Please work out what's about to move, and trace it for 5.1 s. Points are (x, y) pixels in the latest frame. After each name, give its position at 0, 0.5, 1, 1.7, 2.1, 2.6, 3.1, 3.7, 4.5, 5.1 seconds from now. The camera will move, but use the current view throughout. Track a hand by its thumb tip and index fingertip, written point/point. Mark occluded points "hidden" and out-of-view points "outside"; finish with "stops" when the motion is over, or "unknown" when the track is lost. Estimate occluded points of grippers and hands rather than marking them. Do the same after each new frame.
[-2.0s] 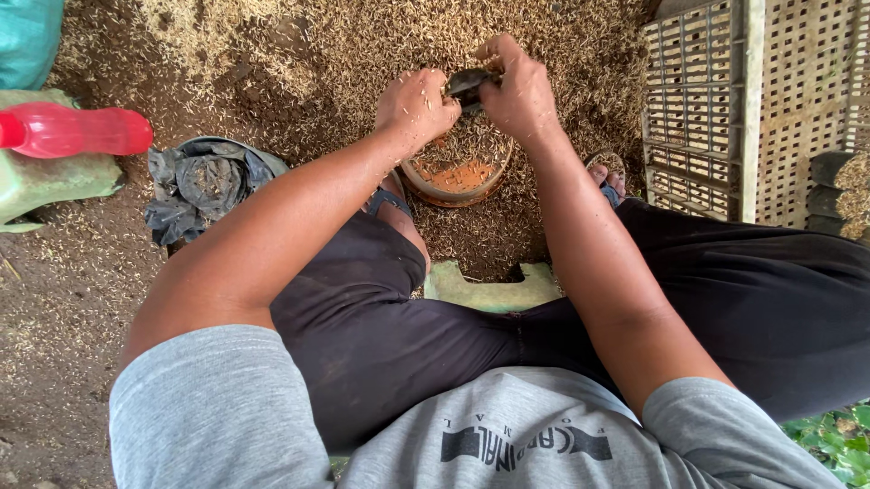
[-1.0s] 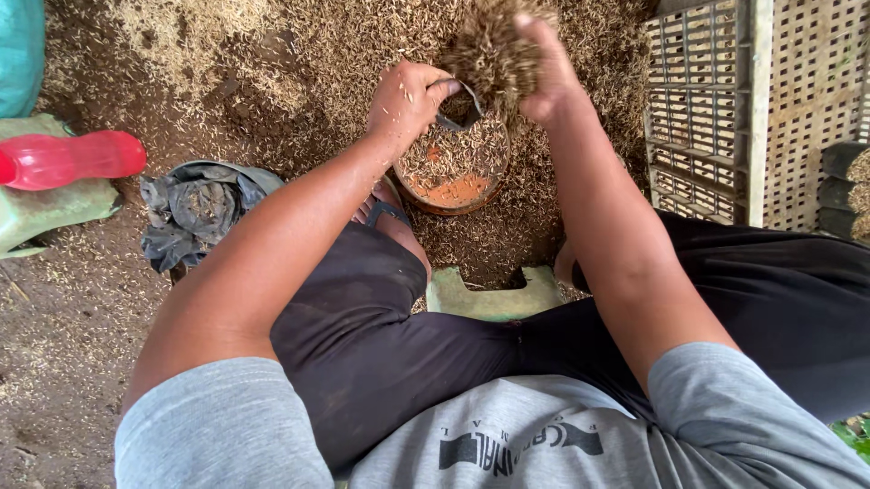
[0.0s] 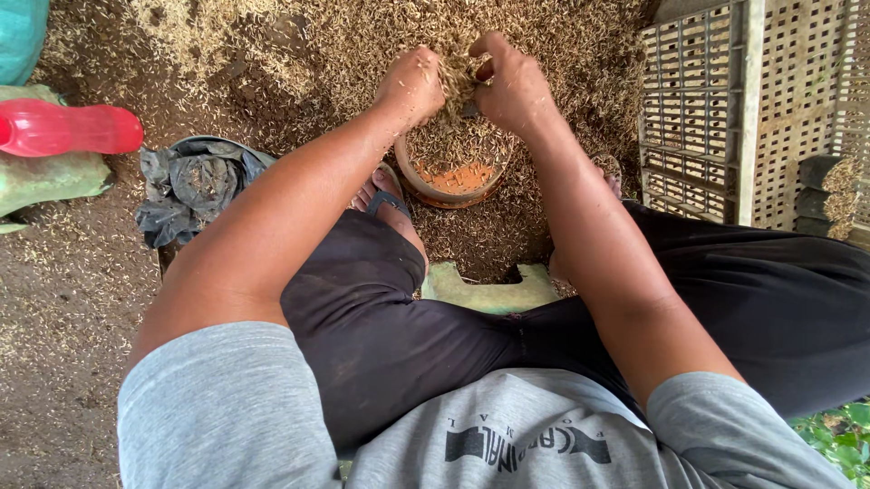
left hand: (429, 93)/(428, 96) (439, 106)/(426, 118) (463, 90)/(438, 101) (449, 76)/(433, 77) (441, 91)/(426, 97) (446, 90)/(427, 96) (465, 87)/(432, 118) (443, 82)/(428, 100) (443, 76)/(433, 78) (463, 81)/(433, 97)
right hand: (490, 91)/(476, 47) (469, 80)/(454, 70) (430, 27)/outside outside (474, 54)/(474, 15) (467, 69)/(472, 54) (518, 44)/(555, 58) (494, 6)/outside (478, 59)/(476, 60) (492, 14)/outside

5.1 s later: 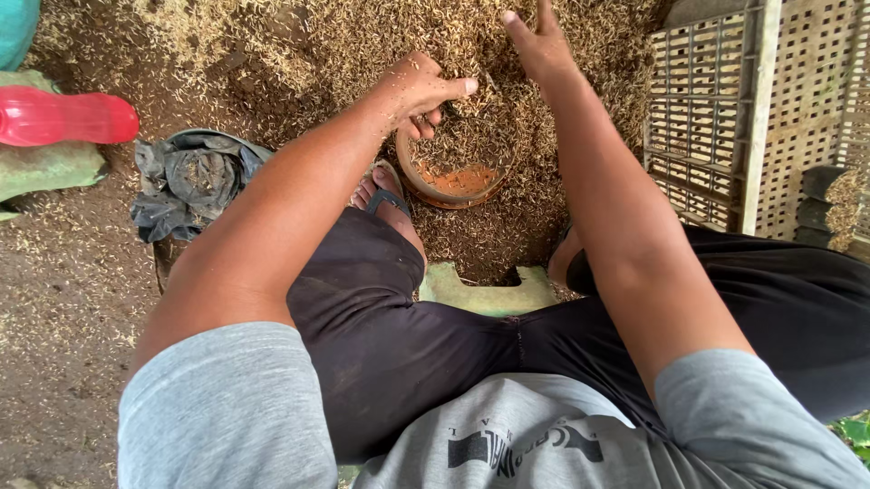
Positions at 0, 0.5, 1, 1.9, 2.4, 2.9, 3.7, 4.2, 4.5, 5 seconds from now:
small black plastic seedling bag: (469, 103) (468, 103) (450, 99) (471, 109) (666, 121) (825, 131) hidden hidden hidden hidden
left hand: (473, 84)/(441, 99) (460, 90)/(443, 100) (431, 94)/(436, 96) (468, 96)/(438, 118) (435, 49)/(424, 69) (399, 39)/(393, 52) (429, 21)/(414, 45) (372, 53)/outside (172, 114)/(175, 98) (141, 133)/(141, 120)
right hand: (502, 19)/outside (480, 31)/(496, 3) (444, 142)/(446, 70) (480, 79)/(499, 81) unknown

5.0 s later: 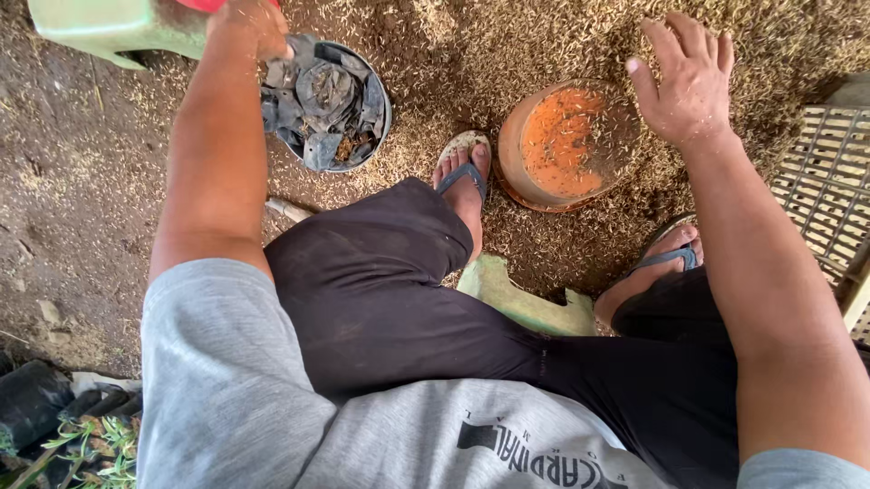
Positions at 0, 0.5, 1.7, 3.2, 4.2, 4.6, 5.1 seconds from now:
small black plastic seedling bag: hidden hidden outside (590, 119) (602, 117) (597, 102) (596, 104)
right hand: (639, 58)/(656, 23) outside (698, 16)/(718, 7) (661, 16)/outside (760, 25)/(701, 2) (654, 68)/(683, 8) (621, 103)/(615, 79)

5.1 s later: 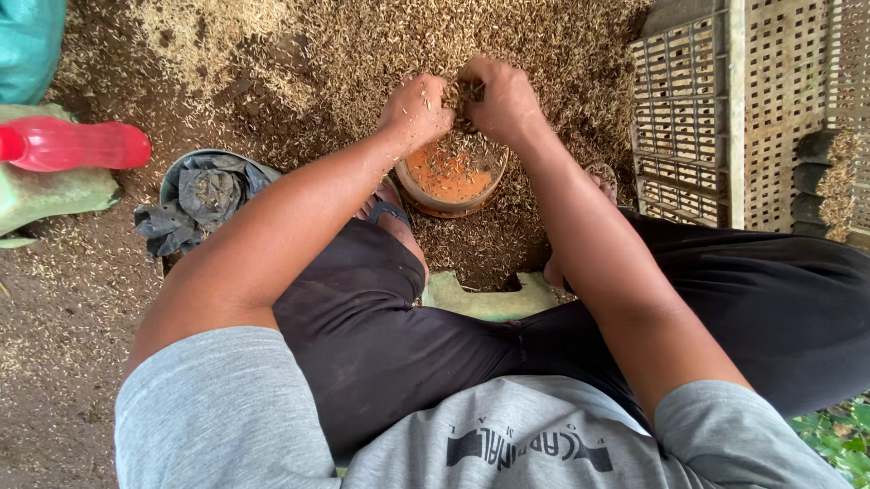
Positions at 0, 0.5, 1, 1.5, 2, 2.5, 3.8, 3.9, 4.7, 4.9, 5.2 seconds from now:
small black plastic seedling bag: (464, 105) (465, 108) (462, 112) (458, 114) (457, 121) (464, 98) (451, 109) (451, 111) (460, 107) (461, 106) (459, 115)
left hand: (445, 113)/(437, 103) (446, 91)/(424, 101) (453, 95)/(450, 106) (438, 91)/(451, 91) (453, 99)/(446, 89) (449, 88)/(432, 99) (441, 111)/(422, 137) (442, 113)/(420, 138) (452, 94)/(435, 129) (451, 86)/(419, 118) (442, 93)/(419, 96)
right hand: (482, 97)/(469, 79) (497, 124)/(494, 110) (501, 64)/(501, 73) (505, 65)/(522, 69) (470, 71)/(494, 17) outside (469, 99)/(460, 92) (472, 90)/(459, 84) (492, 48)/(490, 38) (541, 10)/(511, 17) (511, 10)/(476, 12)

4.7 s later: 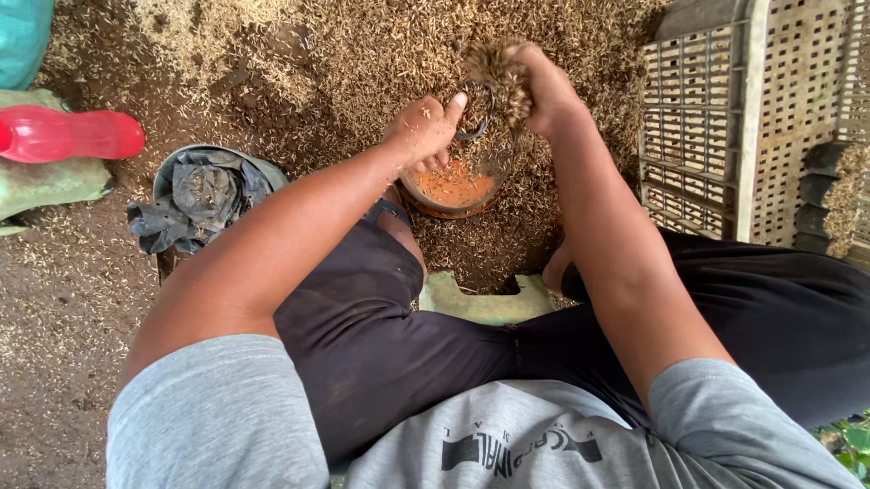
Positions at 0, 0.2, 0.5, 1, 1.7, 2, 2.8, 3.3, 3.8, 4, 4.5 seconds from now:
small black plastic seedling bag: (470, 113) (471, 111) (468, 120) (469, 110) (455, 122) (454, 117) (467, 119) (462, 112) (452, 114) (474, 115) (473, 120)
left hand: (463, 99)/(443, 134) (462, 92)/(428, 122) (452, 98)/(429, 99) (446, 104)/(429, 90) (442, 112)/(417, 115) (438, 110)/(418, 120) (470, 113)/(430, 111) (426, 107)/(434, 107) (439, 104)/(452, 83) (467, 106)/(464, 72) (474, 117)/(468, 84)
right hand: (506, 55)/(504, 44) (559, 22)/(527, 26) (530, 22)/(494, 21) (509, 110)/(514, 121) (462, 97)/(475, 85) (459, 109)/(470, 97) (492, 62)/(513, 41) (499, 64)/(513, 12) (459, 132)/(459, 86) (501, 95)/(509, 86) (494, 97)/(501, 105)

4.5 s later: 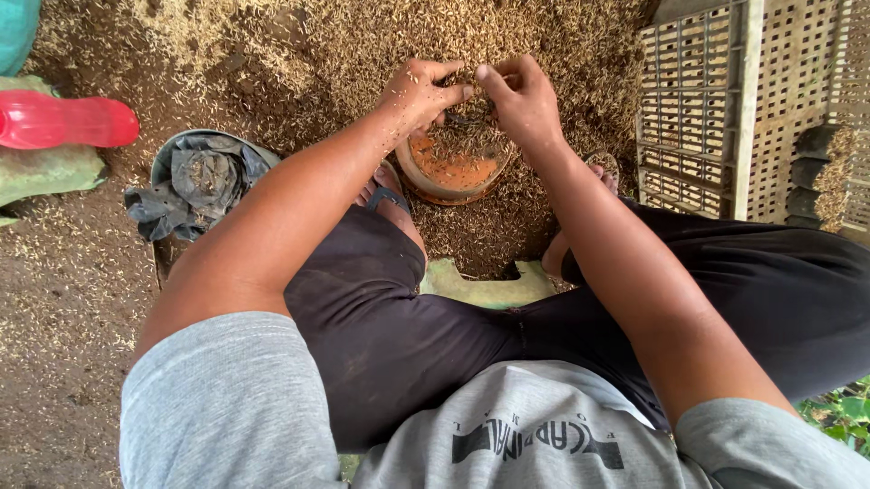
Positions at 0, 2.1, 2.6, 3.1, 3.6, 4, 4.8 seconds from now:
small black plastic seedling bag: (469, 98) hidden hidden hidden hidden hidden (831, 96)
small black plastic seedling bag: hidden hidden hidden hidden hidden (311, 64) (471, 17)
left hand: (470, 94)/(463, 62) (448, 14)/(458, 7) (433, 36)/(427, 58) (330, 82)/(336, 71) (257, 142)/(231, 143) (295, 59)/(278, 72) outside

